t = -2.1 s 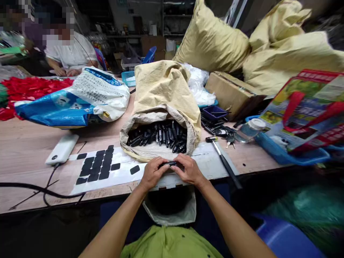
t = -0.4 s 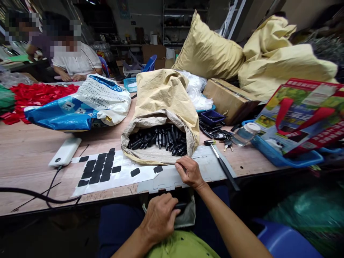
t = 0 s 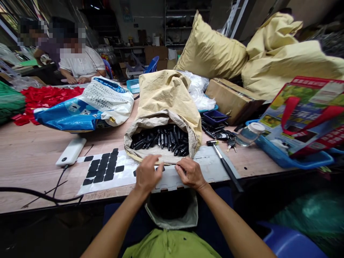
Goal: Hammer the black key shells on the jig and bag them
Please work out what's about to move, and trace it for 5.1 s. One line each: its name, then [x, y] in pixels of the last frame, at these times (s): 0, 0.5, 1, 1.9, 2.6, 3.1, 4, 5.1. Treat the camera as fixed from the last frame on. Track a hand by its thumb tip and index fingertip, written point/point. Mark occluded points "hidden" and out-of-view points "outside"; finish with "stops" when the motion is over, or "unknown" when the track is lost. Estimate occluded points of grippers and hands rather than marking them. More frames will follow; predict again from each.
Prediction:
small hammer with black handle: [225, 163] [225, 163] [225, 163] hidden [190, 178] [221, 159] [215, 157] [217, 159]
black key shell: hidden hidden [148, 147] [172, 169] [172, 168] [170, 166] [169, 166] [172, 171]
left hand: [161, 163]/[162, 157] [149, 143]/[147, 145] [148, 148]/[148, 146] [174, 171]/[172, 167] [174, 171]/[173, 167] [170, 165]/[172, 167] [167, 163]/[171, 168] [170, 167]/[170, 173]

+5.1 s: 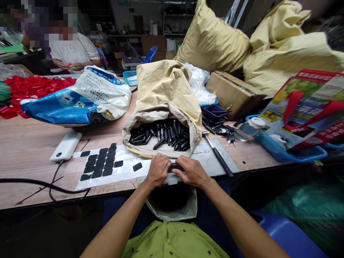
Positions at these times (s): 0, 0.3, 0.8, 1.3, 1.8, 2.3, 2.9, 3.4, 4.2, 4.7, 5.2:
small hammer with black handle: [217, 153] [217, 153] [217, 153] [217, 153] [217, 153] [217, 153] [217, 153] [217, 153] [225, 154] [188, 176] [212, 163]
black key shell: [173, 166] [172, 166] [174, 167] [173, 166] [179, 184] hidden hidden hidden hidden hidden hidden
black key shell: [159, 144] [159, 144] [159, 144] [159, 144] [159, 144] [159, 144] [173, 155] [176, 162] [172, 163] [170, 163] [170, 162]
left hand: [171, 162]/[170, 168] [171, 162]/[169, 169] [171, 162]/[169, 170] [171, 162]/[169, 170] [179, 184]/[178, 184] [171, 165]/[173, 160] [178, 156]/[173, 151] [176, 163]/[175, 160] [173, 165]/[172, 161] stops
right hand: [175, 169]/[177, 166] [173, 167]/[177, 170] [173, 170]/[176, 167] [173, 168]/[176, 169] [188, 165]/[188, 165] [189, 165]/[188, 165] [189, 165]/[188, 163] [189, 166]/[188, 164] [224, 154]/[220, 151] [191, 179]/[182, 165] [212, 166]/[208, 154]

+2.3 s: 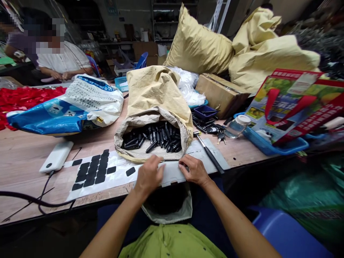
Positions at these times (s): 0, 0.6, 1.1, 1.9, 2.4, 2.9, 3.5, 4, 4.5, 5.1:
small hammer with black handle: [208, 152] [208, 152] [208, 152] [213, 152] [179, 176] [201, 162] [215, 159] stops
black key shell: [152, 147] [164, 156] [168, 163] [165, 165] [163, 165] [162, 164] [163, 163] [165, 165] stops
left hand: [163, 166]/[165, 162] [168, 157]/[164, 153] [168, 165]/[167, 162] [165, 167]/[165, 163] [165, 167]/[164, 165] [164, 166]/[164, 163] [164, 164]/[165, 163] [167, 167]/[166, 164] [162, 168]/[164, 168] [164, 168]/[163, 166]
right hand: [181, 166]/[180, 166] [181, 166]/[180, 164] [181, 166]/[180, 165] [213, 152]/[209, 150] [182, 178]/[173, 166] [202, 164]/[198, 153] [200, 153]/[197, 146] [168, 167]/[168, 165] [166, 165]/[169, 170] [165, 169]/[165, 166]

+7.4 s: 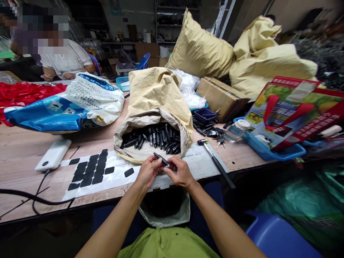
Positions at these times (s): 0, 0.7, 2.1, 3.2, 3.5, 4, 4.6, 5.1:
small hammer with black handle: [216, 161] [216, 161] [199, 169] [206, 164] [214, 159] [209, 154] [207, 151] [207, 151]
black key shell: [161, 159] [164, 164] [166, 166] [166, 166] [166, 165] [166, 166] hidden hidden
left hand: [164, 158]/[161, 157] [166, 160]/[164, 162] [166, 169]/[165, 164] [164, 169]/[164, 164] [164, 166]/[164, 165] [160, 160]/[159, 170] [175, 208]/[173, 204] [129, 143]/[130, 140]
right hand: [165, 169]/[167, 166] [164, 168]/[166, 169] [195, 168]/[196, 159] [203, 163]/[201, 152] [211, 155]/[208, 148] [202, 146]/[203, 141] stops

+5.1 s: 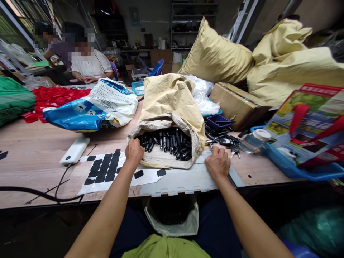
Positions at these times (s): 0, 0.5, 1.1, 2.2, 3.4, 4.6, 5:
small hammer with black handle: [219, 161] [219, 161] [222, 161] [196, 183] [222, 162] [223, 165] [223, 165]
black key shell: [143, 143] [172, 161] [174, 171] [174, 171] [172, 156] [169, 178] [169, 183]
left hand: [141, 145]/[142, 142] [168, 164]/[168, 161] [173, 173]/[173, 170] [173, 173]/[173, 170] [169, 160]/[170, 164] [171, 181]/[173, 179] [170, 183]/[173, 180]
right hand: [213, 154]/[215, 148] [213, 155]/[214, 149] [217, 153]/[217, 147] [196, 178]/[190, 167] [216, 153]/[217, 149] [189, 177]/[190, 175] [172, 192]/[174, 193]

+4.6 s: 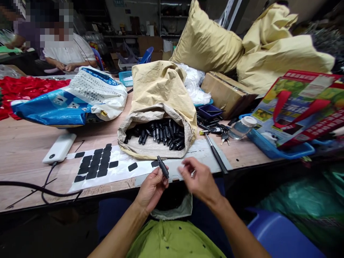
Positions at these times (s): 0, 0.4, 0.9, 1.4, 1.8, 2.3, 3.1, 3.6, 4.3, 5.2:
black key shell: [163, 167] [163, 172] [164, 175] [164, 178] [167, 176] [165, 177] [168, 188] [170, 184] [170, 187] [168, 191]
left hand: [165, 170]/[167, 168] [164, 172]/[167, 169] [167, 174]/[168, 173] [168, 175]/[168, 175] [169, 173]/[169, 173] [166, 176]/[166, 173] [169, 192]/[172, 193] [171, 186]/[173, 196] [175, 193]/[175, 191] [168, 195]/[172, 195]
right hand: [182, 165]/[183, 163] [167, 180]/[169, 181] [169, 181]/[167, 180] [168, 183]/[165, 176] [171, 181]/[173, 183] [170, 183]/[171, 184] [171, 186]/[175, 194] [175, 173]/[174, 189] [180, 173]/[176, 188] [169, 188]/[177, 196]

